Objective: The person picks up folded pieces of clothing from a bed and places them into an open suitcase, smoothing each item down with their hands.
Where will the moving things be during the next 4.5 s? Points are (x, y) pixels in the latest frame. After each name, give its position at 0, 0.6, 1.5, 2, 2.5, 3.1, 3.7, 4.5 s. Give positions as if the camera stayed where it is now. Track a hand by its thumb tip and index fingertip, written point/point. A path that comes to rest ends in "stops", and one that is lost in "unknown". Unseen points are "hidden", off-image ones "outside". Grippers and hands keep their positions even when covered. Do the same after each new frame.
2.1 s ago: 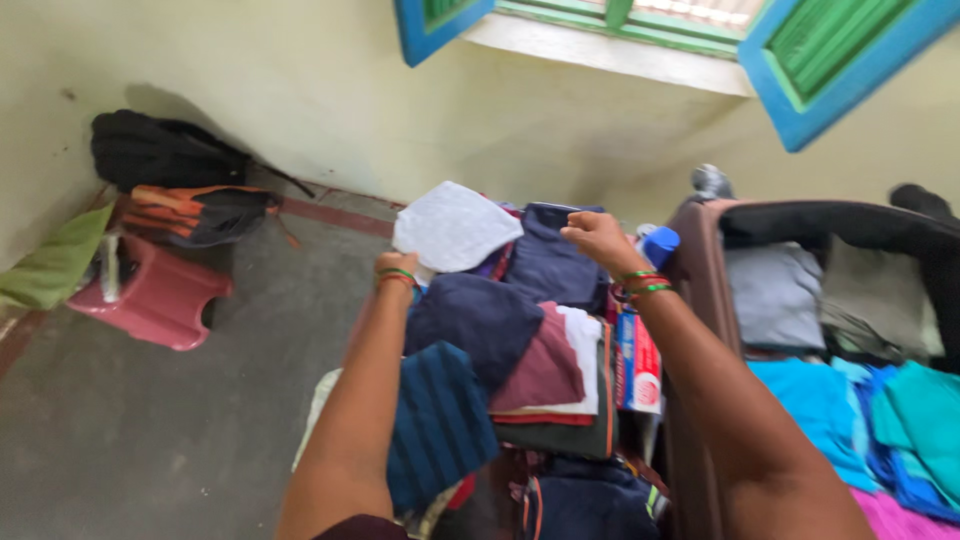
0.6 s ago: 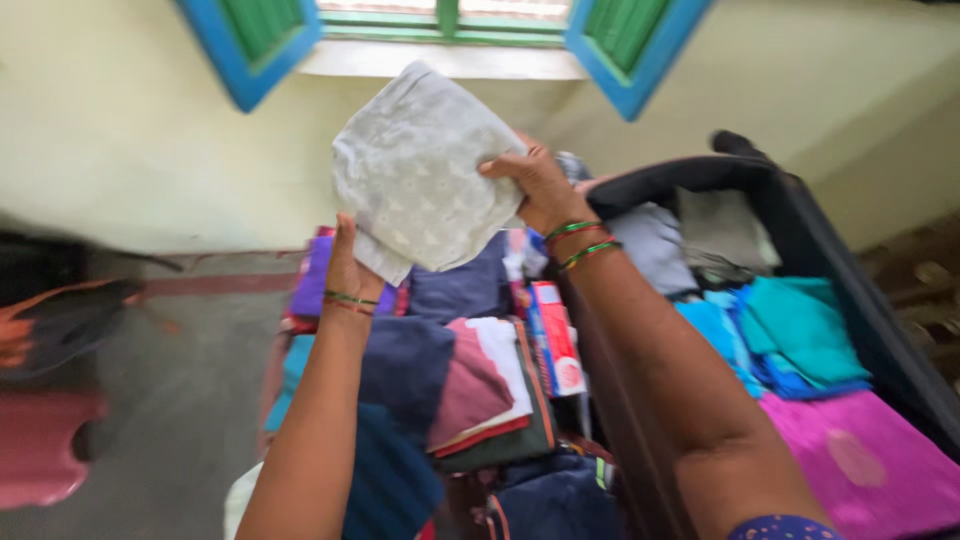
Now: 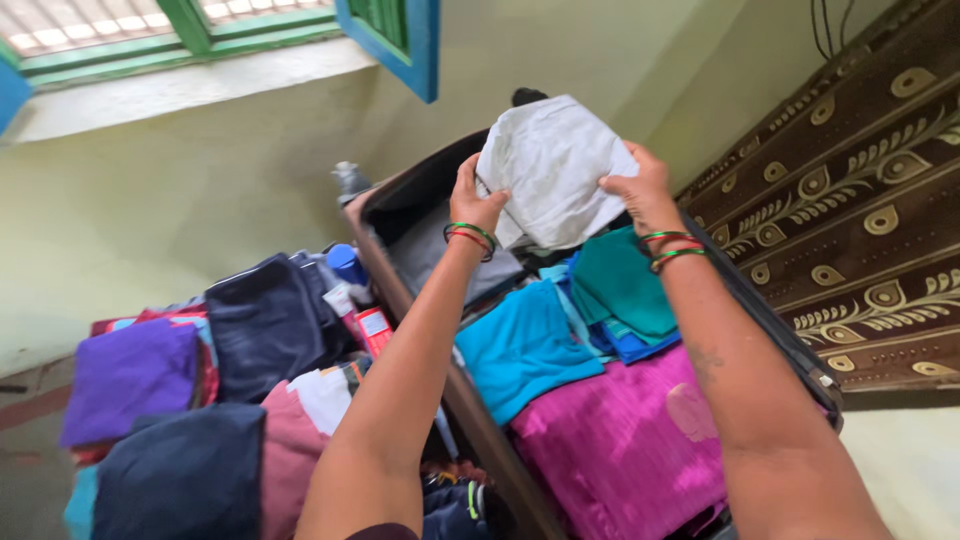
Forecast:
white folded garment: (555, 171) (556, 196) (564, 192) stops
purple folded garment: (132, 382) (132, 382) (132, 382) (132, 382) (138, 375) (147, 360) (313, 189) (443, 243)
left hand: (507, 192)/(485, 155) (557, 246)/(533, 193) (168, 250)/(159, 235) (63, 370)/(74, 383) (130, 410)/(125, 422) (114, 356)/(101, 350) (267, 215)/(245, 190) (470, 279)/(448, 262)
right hand: (598, 182)/(604, 144) (554, 233)/(565, 192) (406, 149)/(408, 134) (131, 289)/(153, 298) (185, 384)/(217, 388) (195, 342)/(227, 354) (367, 170)/(373, 156) (468, 234)/(448, 209)

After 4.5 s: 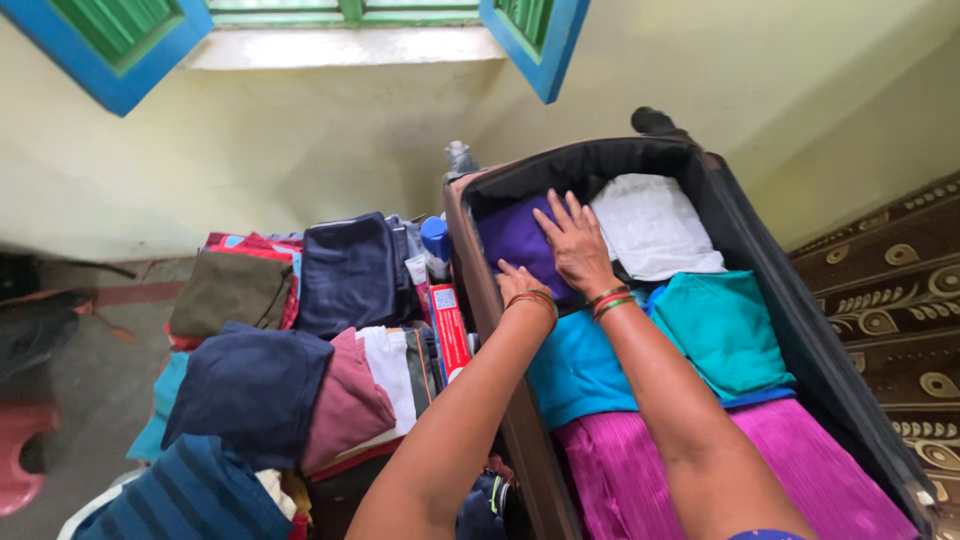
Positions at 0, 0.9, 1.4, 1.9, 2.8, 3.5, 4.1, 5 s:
navy folded garment: (351, 273) (351, 273) (364, 268) (361, 264) (538, 248) (585, 348) stops
olive green folded garment: (231, 294) (231, 294) (231, 294) (231, 294) (231, 294) (231, 294) (231, 294) (249, 286)
left hand: (537, 281)/(519, 259) (333, 272)/(321, 274) (355, 314)/(312, 294) (352, 269)/(335, 266) (495, 271)/(471, 239) (590, 436)/(587, 411) (230, 298)/(220, 298) (234, 311)/(214, 315)
right hand: (548, 237)/(537, 208) (420, 231)/(419, 225) (394, 292)/(401, 271) (404, 265)/(423, 269) (597, 250)/(596, 197) (597, 374)/(641, 310) (362, 236)/(362, 236) (282, 280)/(296, 260)

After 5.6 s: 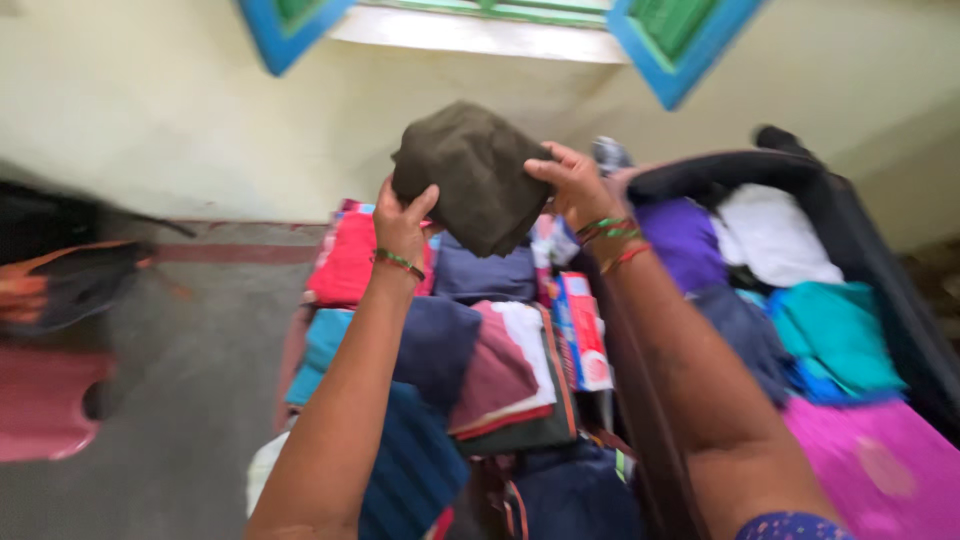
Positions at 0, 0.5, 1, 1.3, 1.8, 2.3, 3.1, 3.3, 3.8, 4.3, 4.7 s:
olive green folded garment: (473, 175) (781, 330) (723, 344) (731, 350) stops
plain red folded garment: (357, 258) (357, 258) (357, 258) (357, 258) (357, 258) (387, 253) (371, 255) (373, 250) (361, 249) (347, 274) (371, 245)
left hand: (433, 190)/(417, 165) (735, 300)/(716, 244) (735, 397)/(708, 370) (704, 324)/(706, 301) (320, 276)/(323, 281) (353, 280)/(340, 281) (360, 286)/(326, 286) (359, 289)/(329, 276) (358, 296)/(331, 280) (351, 279)/(331, 247) (349, 257)/(338, 238)
right hand: (532, 165)/(523, 150) (814, 342)/(803, 323) (733, 398)/(771, 338) (738, 333)/(762, 304) (457, 226)/(457, 231) (419, 271)/(435, 274) (394, 267)/(408, 256) (381, 267)/(416, 222) (386, 239)/(391, 228) (389, 299)/(380, 289) (401, 251)/(397, 234)

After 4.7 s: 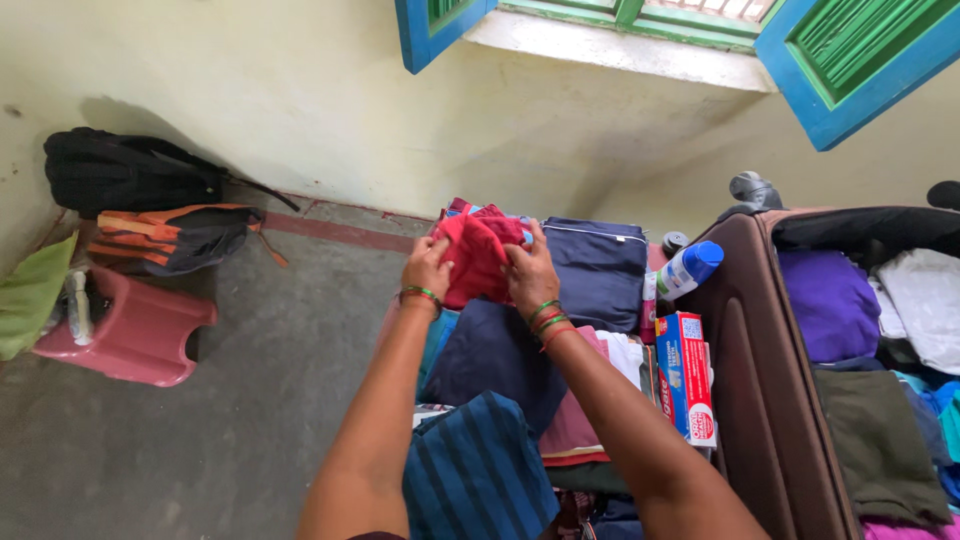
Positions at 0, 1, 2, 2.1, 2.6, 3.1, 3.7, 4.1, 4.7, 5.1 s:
plain red folded garment: (480, 255) (702, 206) (820, 283) (822, 286) (863, 317) stops
blue striped folded garment: (477, 468) (477, 468) (477, 468) (477, 468) (477, 468) (474, 488) (564, 385) outside outside (940, 305)
left hand: (449, 260)/(442, 239) (669, 194)/(658, 152) (786, 319)/(781, 272) (795, 323)/(790, 277) (617, 345)/(599, 327) (436, 463)/(398, 437) (482, 339)/(505, 343) (887, 175)/(850, 162) (927, 289)/(913, 226) (907, 367)/(910, 306)
right hand: (508, 265)/(507, 247) (731, 234)/(721, 210) (814, 324)/(845, 288) (806, 321)/(838, 285) (823, 313)/(850, 286) (516, 472)/(537, 435) (619, 366)/(600, 352) outside outside (933, 351)/(927, 313)

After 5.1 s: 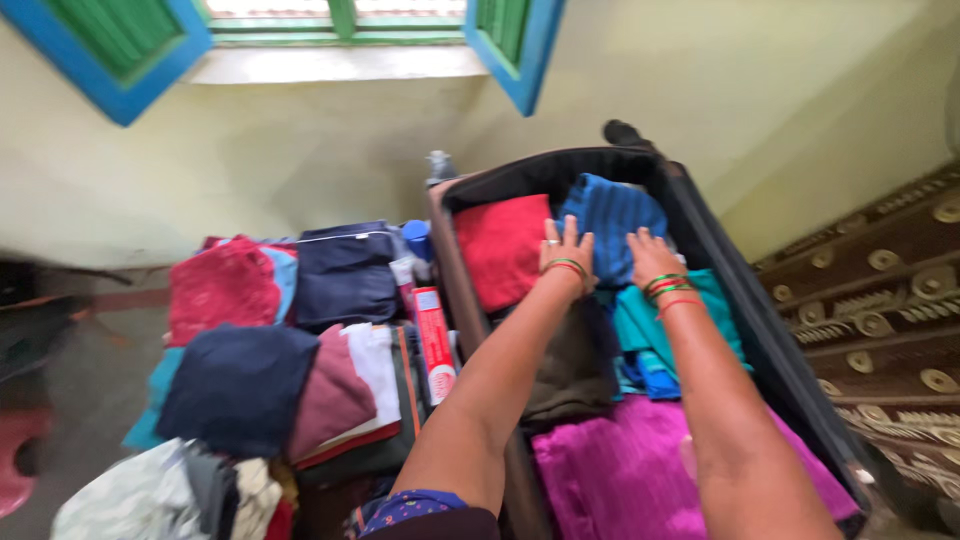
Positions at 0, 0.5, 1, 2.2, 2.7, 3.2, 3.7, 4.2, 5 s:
pale patterned folded garment: (127, 498) (127, 498) (178, 505) (164, 513) (367, 182) (524, 216) (508, 222) (509, 225) (522, 234)
slate navy folded garment: (240, 386) (240, 386) (240, 386) (240, 386) (240, 386) (240, 386) (240, 386) (240, 386) (271, 366)
left hand: (595, 283)/(589, 232) (272, 320)/(251, 300) (184, 476)/(162, 488) (142, 504)/(138, 503) (345, 211)/(342, 180) (515, 246)/(461, 215) (526, 279)/(517, 223) (531, 281)/(515, 248) (240, 385)/(216, 382)
right hand: (638, 263)/(628, 233) (445, 276)/(437, 270) (251, 414)/(262, 381) (247, 458)/(245, 448) (478, 153)/(469, 132) (569, 202)/(569, 181) (532, 239)/(509, 211) (528, 232)/(506, 210) (316, 386)/(332, 382)

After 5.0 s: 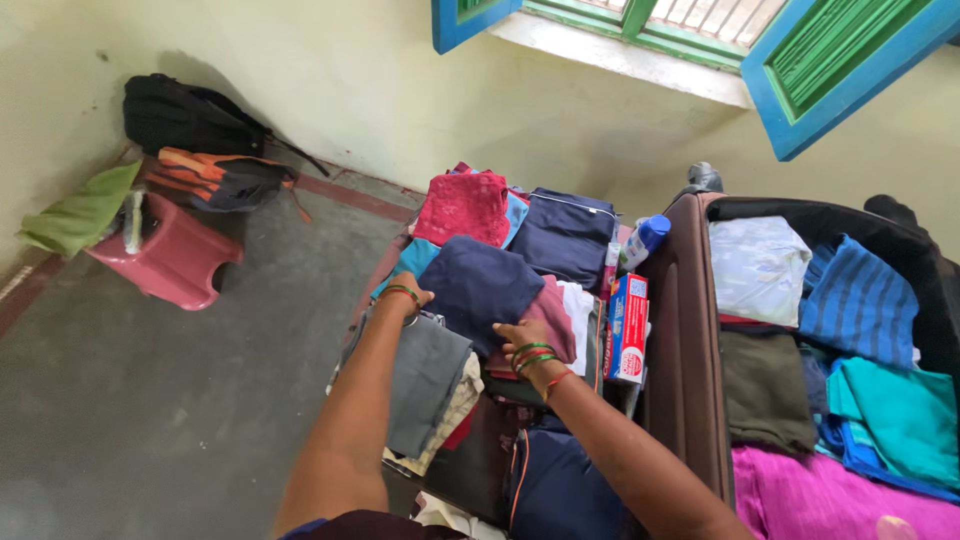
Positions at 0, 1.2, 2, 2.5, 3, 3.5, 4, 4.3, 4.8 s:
slate navy folded garment: (478, 293) (493, 264) (929, 217) (869, 310) (850, 291) (857, 297) stops
left hand: (431, 297)/(410, 286) (459, 242)/(428, 252) (835, 205)/(828, 156) (850, 312)/(839, 248) (836, 353)/(851, 289) (839, 368)/(866, 322) (445, 196)/(438, 185) (415, 229)/(408, 232) (431, 236)/(411, 234)
right hand: (495, 326)/(507, 329) (516, 284)/(519, 273) outside (907, 347)/(940, 315) (847, 347)/(863, 298) (862, 352)/(866, 303) (694, 227)/(690, 219) (525, 238)/(527, 231) (486, 241)/(502, 246)

